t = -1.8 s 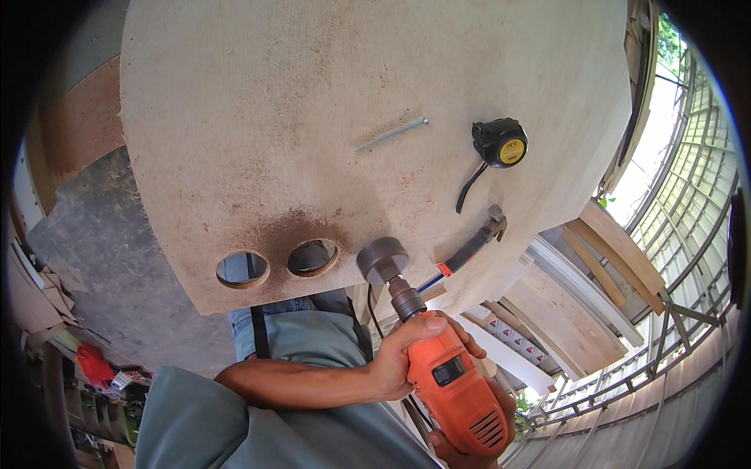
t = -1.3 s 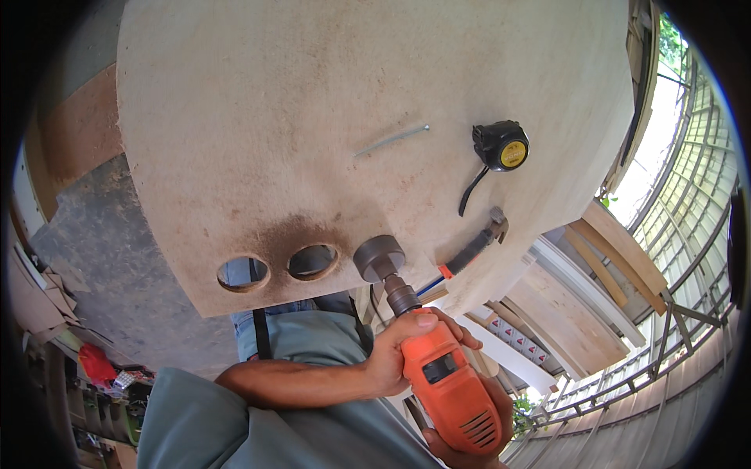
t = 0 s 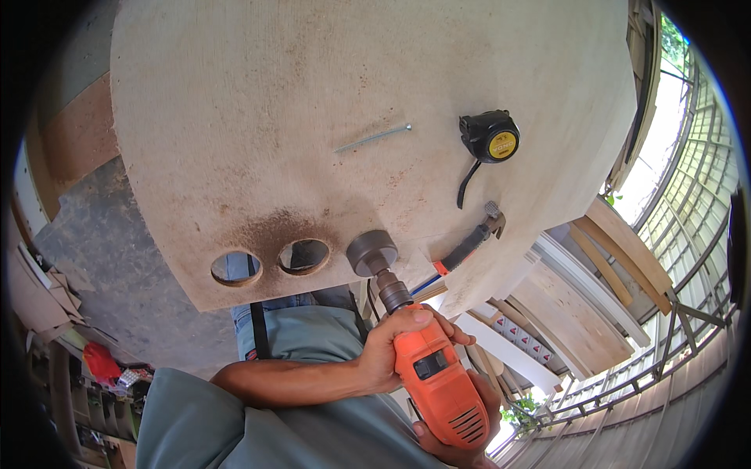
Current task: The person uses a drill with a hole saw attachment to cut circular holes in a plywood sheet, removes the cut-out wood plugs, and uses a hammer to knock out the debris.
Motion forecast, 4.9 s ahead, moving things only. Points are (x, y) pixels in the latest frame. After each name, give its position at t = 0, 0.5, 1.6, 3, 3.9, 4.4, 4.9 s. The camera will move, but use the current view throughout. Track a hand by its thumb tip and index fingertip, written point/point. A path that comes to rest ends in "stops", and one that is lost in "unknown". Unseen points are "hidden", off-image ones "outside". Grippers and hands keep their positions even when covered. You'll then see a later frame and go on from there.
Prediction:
orange drill with hole saw: (428, 362) (428, 362) (431, 361) (435, 359) (436, 357) (439, 354) (443, 350)
left hand: (422, 313)/(449, 331) (422, 316)/(449, 331) (418, 312)/(446, 334) (426, 309)/(455, 333) (428, 307)/(457, 331) (430, 304)/(462, 331) (435, 302)/(466, 327)
right hand: (411, 426)/(470, 377) (413, 425)/(470, 376) (417, 421)/(472, 372) (423, 416)/(478, 367) (425, 415)/(479, 363) (428, 414)/(483, 360) (433, 411)/(487, 355)

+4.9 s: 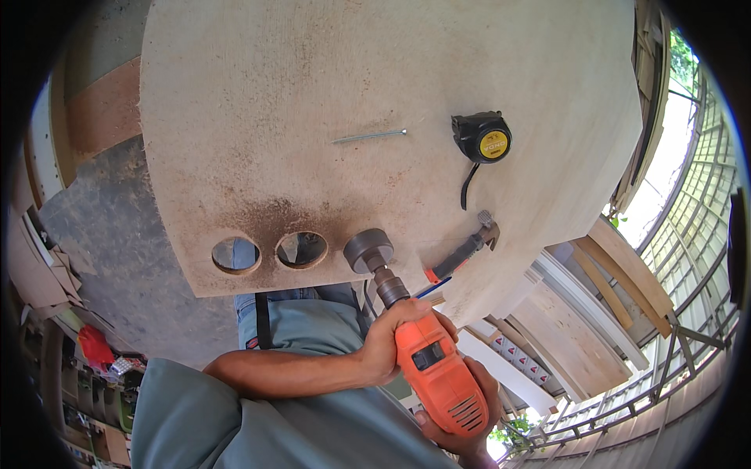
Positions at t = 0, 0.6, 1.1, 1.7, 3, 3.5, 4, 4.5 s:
left hand: (421, 303)/(453, 333) (424, 302)/(456, 331) (425, 300)/(457, 327) (421, 311)/(453, 326) (431, 330)/(448, 338) (431, 325)/(448, 332) stops

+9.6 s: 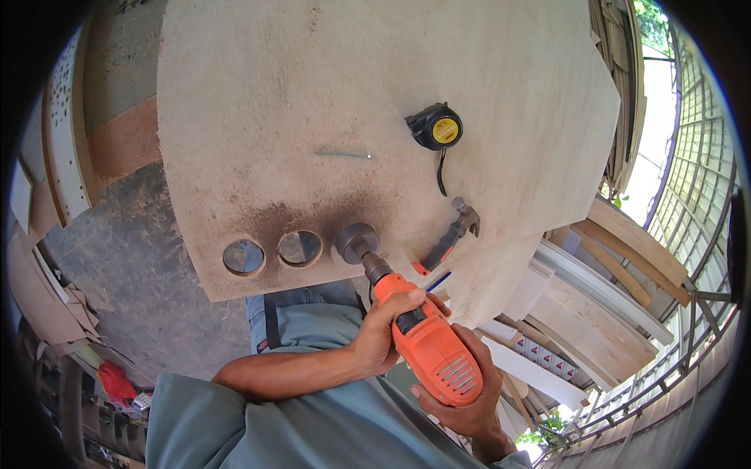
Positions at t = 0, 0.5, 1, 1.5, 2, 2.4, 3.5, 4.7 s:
right hand: (415, 394)/(456, 327) (417, 393)/(456, 324) (415, 391)/(455, 327) (415, 390)/(455, 326) (417, 389)/(455, 325) (417, 387)/(456, 323) (417, 390)/(457, 322) (415, 400)/(430, 364)

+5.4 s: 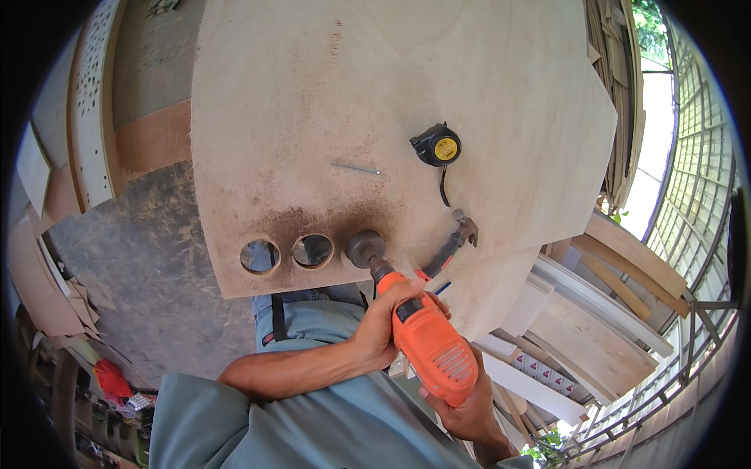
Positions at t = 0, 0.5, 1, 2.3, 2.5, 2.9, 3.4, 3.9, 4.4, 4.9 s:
left hand: (418, 281)/(434, 310) (421, 272)/(438, 294) (416, 269)/(440, 290) (421, 269)/(437, 299) stops
right hand: (424, 387)/(456, 336) (430, 385)/(459, 331) (434, 384)/(458, 328) (423, 384)/(449, 339) (422, 384)/(446, 342) (420, 386)/(442, 347) (418, 387)/(442, 346) (418, 386)/(441, 347) (422, 384)/(446, 340) (425, 384)/(447, 340)

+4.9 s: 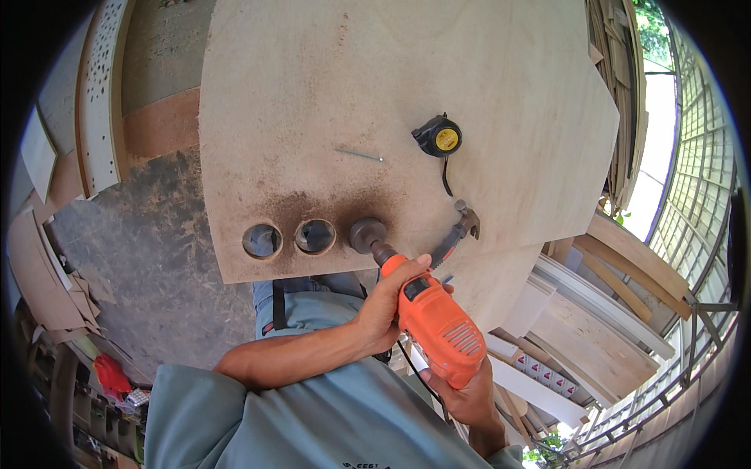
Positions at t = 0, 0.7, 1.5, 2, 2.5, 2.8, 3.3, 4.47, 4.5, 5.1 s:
orange drill with hole saw: (426, 310) (422, 310) (420, 309) (420, 309) (416, 304) (432, 317) (434, 322) (367, 193) stops
left hand: (422, 254)/(435, 284) (419, 254)/(435, 285) (415, 253)/(432, 284) (416, 253)/(430, 282) (411, 253)/(418, 271) (430, 264)/(435, 283) (452, 325)/(444, 312) (233, 302)/(242, 285) (221, 304)/(229, 284) (267, 236)/(268, 204)
right hand: (425, 374)/(448, 330) (423, 374)/(448, 327) (420, 373)/(445, 327) (421, 371)/(445, 325) (412, 371)/(422, 345) (427, 384)/(436, 358) (434, 363)/(453, 343) (396, 219)/(383, 213) (395, 219)/(383, 212) (388, 210)/(377, 205)

